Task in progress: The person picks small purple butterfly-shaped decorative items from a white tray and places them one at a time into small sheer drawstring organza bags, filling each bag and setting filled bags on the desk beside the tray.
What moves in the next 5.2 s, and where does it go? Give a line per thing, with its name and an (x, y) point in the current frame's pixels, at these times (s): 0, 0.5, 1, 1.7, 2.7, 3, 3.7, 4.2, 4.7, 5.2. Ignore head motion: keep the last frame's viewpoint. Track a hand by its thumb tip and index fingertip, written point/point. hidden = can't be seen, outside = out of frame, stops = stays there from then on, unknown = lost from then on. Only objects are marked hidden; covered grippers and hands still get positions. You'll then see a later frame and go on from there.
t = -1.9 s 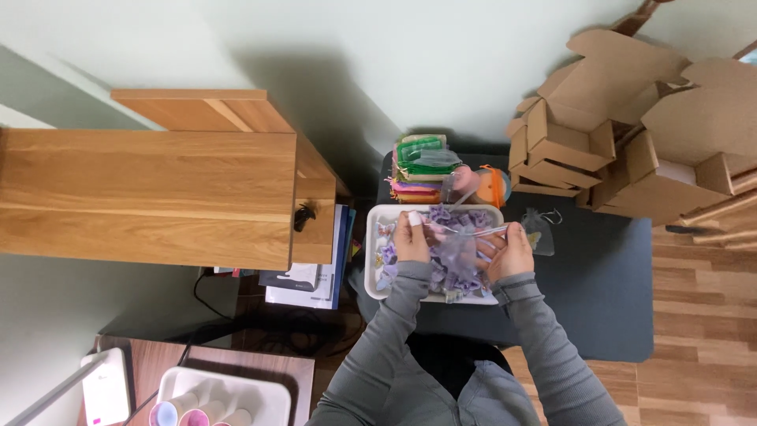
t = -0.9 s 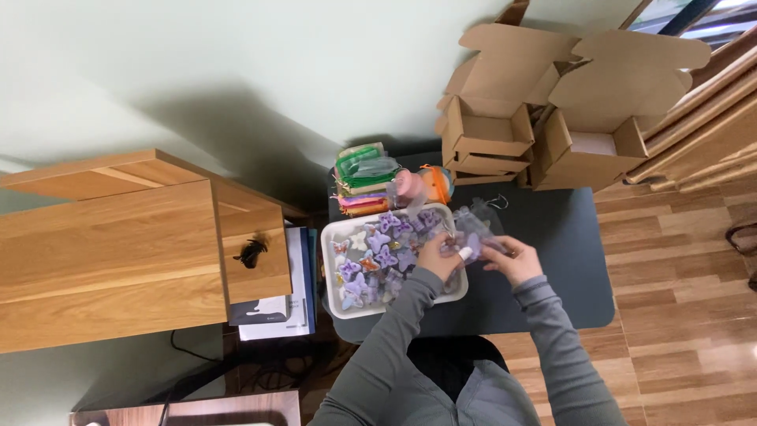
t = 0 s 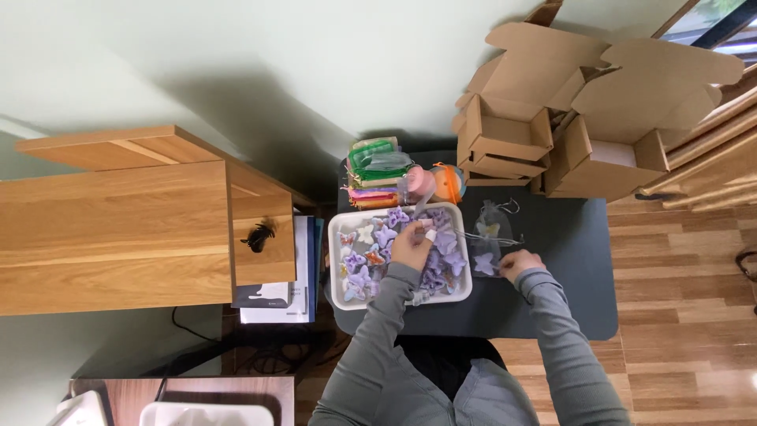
sheer organza bag with purple butterfly: (484, 258) (465, 266) stops
sheer organza drawstring bag: (418, 196) (418, 196) (405, 200) (417, 223) (402, 257) (403, 252) (385, 258) (380, 249) (369, 245) (376, 245)
purple butterfly ornament: hidden hidden hidden hidden hidden hidden hidden hidden (405, 255) (402, 232)
left hand: (433, 234)/(430, 222) (400, 228)/(391, 219) (394, 225)/(387, 212) (397, 234)/(401, 226) (396, 255)/(392, 254) (403, 266)/(398, 258) (387, 281)/(365, 240) (389, 271)/(367, 228) (378, 262)/(356, 229) (383, 264)/(363, 225)
right hand: (500, 273)/(497, 266) (454, 226)/(459, 218) (405, 209)/(413, 197) (440, 214)/(433, 211) (411, 262)/(409, 254) (408, 257)/(412, 250) (404, 257)/(405, 249) (391, 248)/(393, 239) (410, 266)/(404, 242) (403, 245)/(406, 221)

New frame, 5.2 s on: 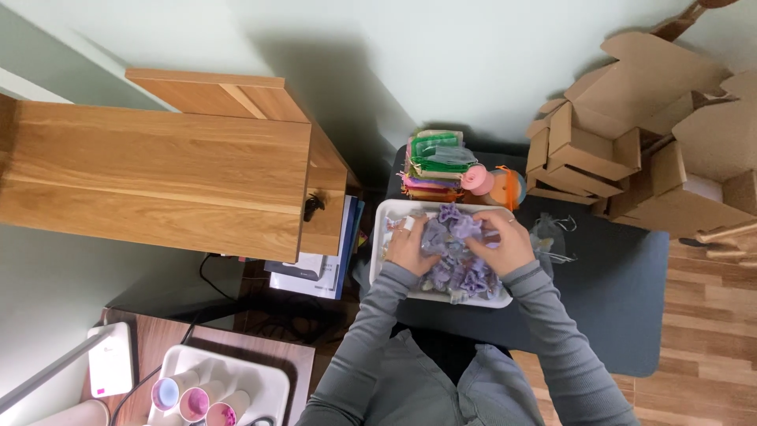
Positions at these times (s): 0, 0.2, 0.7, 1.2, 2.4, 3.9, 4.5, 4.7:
sheer organza drawstring bag: (434, 238) (440, 237) (446, 236) (451, 232) (468, 230) (473, 222) (501, 234) (519, 233)
purple butterfly ornament: (468, 230) (457, 232) (451, 235) (451, 236) (464, 235) (470, 222) (503, 231) (517, 236)
left hand: (438, 258)/(426, 216) (445, 256)/(434, 216) (453, 252)/(443, 212) (467, 253)/(443, 209) (447, 214)/(445, 206) (493, 242)/(493, 234) (493, 240)/(489, 220) (505, 246)/(503, 234)
right hand: (467, 242)/(475, 219) (458, 245)/(462, 221) (453, 248)/(455, 234) (468, 236)/(468, 230) (472, 246)/(475, 222) (454, 241)/(462, 224) (517, 236)/(512, 225) (532, 244)/(527, 229)

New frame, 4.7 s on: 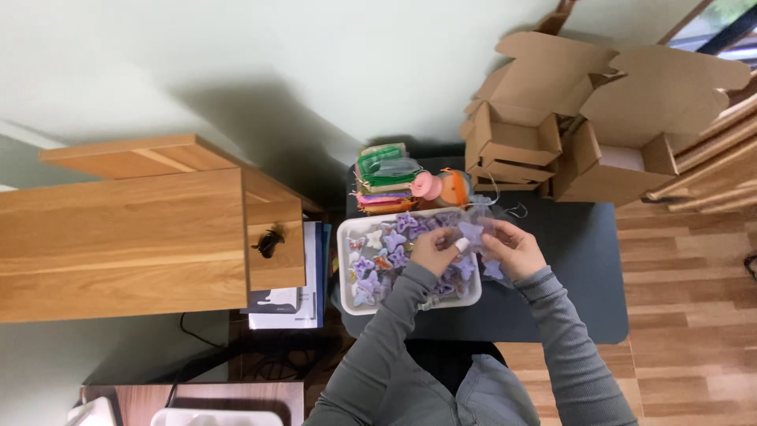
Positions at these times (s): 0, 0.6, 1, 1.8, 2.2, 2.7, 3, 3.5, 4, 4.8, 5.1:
sheer organza drawstring bag: (474, 230) (502, 218) (482, 215) (483, 209) stops
purple butterfly ornament: (472, 233) (502, 220) (480, 216) stops
sheer organza drawstring bag: (397, 167) (397, 167) (397, 167) (397, 167) (388, 158) (393, 145) (407, 176) (410, 235) (415, 248) (410, 253) (410, 251)
left hand: (463, 245)/(461, 233) (471, 235)/(466, 224) (451, 237)/(445, 225) (391, 238)/(385, 224) (386, 193)/(361, 168) (381, 177)/(363, 158) (399, 202)/(397, 188) (416, 249)/(404, 240) (399, 255)/(402, 252) (395, 262)/(391, 246) (401, 258)/(393, 243)
right hand: (485, 239)/(479, 225) (509, 217)/(512, 212) (490, 210)/(491, 207) (424, 225)/(420, 213) (400, 174)/(398, 166) (411, 158)/(405, 151) (423, 181)/(424, 172) (419, 242)/(418, 236) (436, 239)/(432, 236) (426, 251)/(424, 251) (415, 264)/(425, 253)

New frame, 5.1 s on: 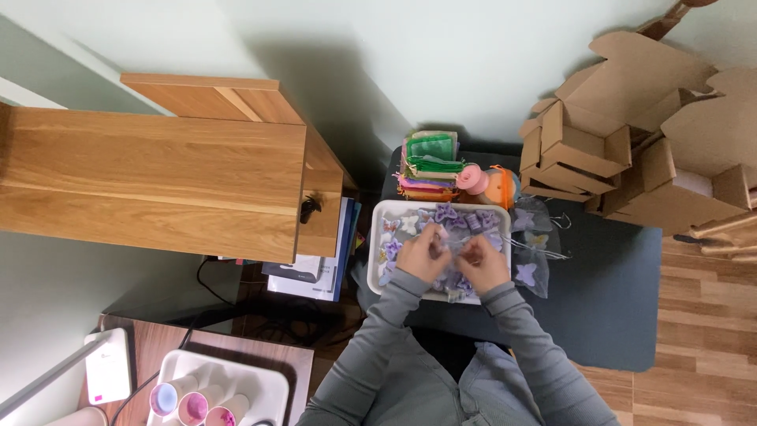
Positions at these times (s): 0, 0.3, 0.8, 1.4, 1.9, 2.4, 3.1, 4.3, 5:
purple butterfly ornament: hidden hidden (468, 258) (464, 238) (456, 232) (452, 239) (442, 244) (453, 244) (461, 246)
left hand: (448, 251)/(441, 235) (434, 246)/(425, 232) (434, 244)/(424, 222) (436, 243)/(425, 222) (441, 245)/(430, 223) (437, 241)/(427, 219) (433, 230)/(424, 217) (458, 243)/(445, 224) (439, 237)/(438, 225)
right hand: (455, 260)/(467, 251) (462, 268)/(463, 259) (463, 276)/(457, 262) (477, 254)/(476, 238) (467, 245)/(468, 234) (462, 253)/(462, 242) (456, 253)/(453, 243) (477, 235)/(477, 235) (488, 242)/(485, 241)

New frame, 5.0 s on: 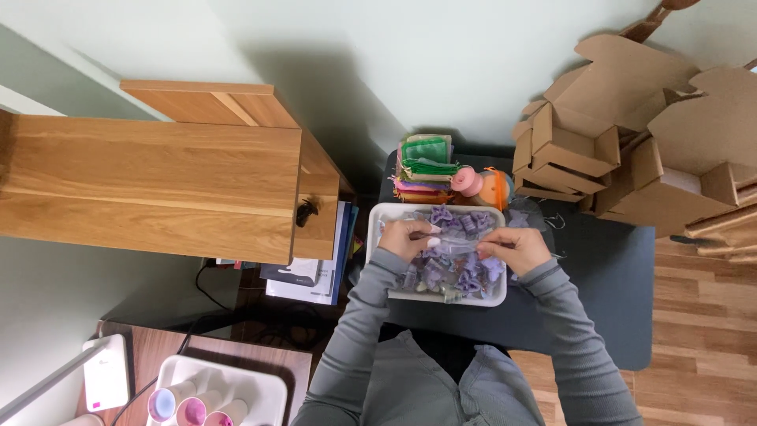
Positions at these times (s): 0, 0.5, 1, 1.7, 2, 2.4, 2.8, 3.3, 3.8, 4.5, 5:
sheer organza drawstring bag: (458, 247) (458, 245) (461, 242) (474, 239) (490, 239) (544, 230) (520, 240) (522, 233) stops
purple butterfly ornament: (457, 251) (457, 248) (460, 240) (474, 229) (495, 233) (544, 227) (515, 243) (519, 237) stops
left hand: (435, 242)/(433, 230) (427, 238)/(427, 231) (440, 225)/(441, 222) (456, 278)/(455, 274) (479, 248)/(470, 221) (485, 250)/(485, 242) (481, 244)/(483, 237) (439, 236)/(436, 226) (427, 235)/(430, 224) (434, 168)/(433, 156) (429, 169)/(428, 167)
right hand: (483, 247)/(481, 246) (503, 238)/(500, 236) (507, 225)/(503, 226) (476, 234)/(480, 224) (499, 242)/(496, 231) (556, 231)/(568, 230) (529, 236)/(534, 232) (533, 218)/(536, 211) (474, 249)/(484, 224) (453, 234)/(463, 217) (454, 232)/(464, 217)

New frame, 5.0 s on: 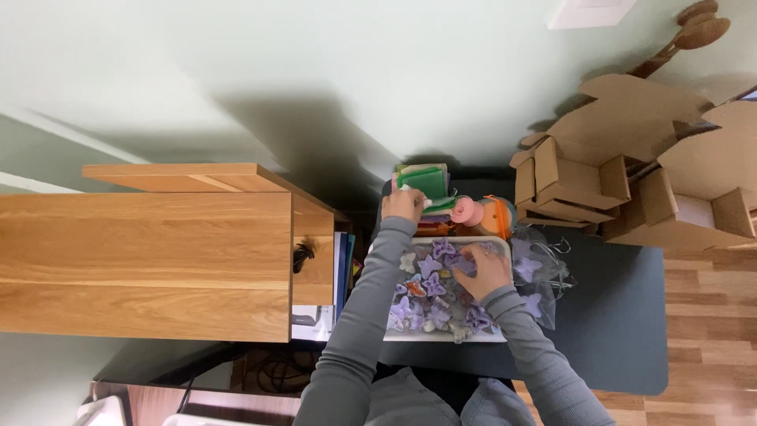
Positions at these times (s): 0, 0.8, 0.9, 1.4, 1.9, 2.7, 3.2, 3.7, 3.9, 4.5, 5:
sheer organza drawstring bag: (425, 185) (434, 194) (435, 191) (426, 235) (451, 283) (451, 286) (454, 287) (450, 286) (453, 293) (453, 286) (452, 293)
left hand: (424, 201)/(422, 198) (420, 201)/(417, 189) (420, 197)/(415, 188) (411, 242)/(406, 223) (455, 298)/(449, 284) (454, 292)/(452, 285) (451, 298)/(458, 280) (453, 289)/(447, 283) (456, 293)/(450, 284) (442, 287)/(433, 284) (457, 289)/(445, 286)
right hand: (456, 270)/(464, 253) (458, 276)/(466, 255) (459, 276)/(466, 256) (477, 267)/(476, 257) (457, 288)/(458, 285) (462, 288)/(464, 280) (463, 283)/(464, 276) (463, 284)/(461, 277) (463, 285)/(463, 280) (471, 282)/(472, 276) (482, 267)/(478, 265)

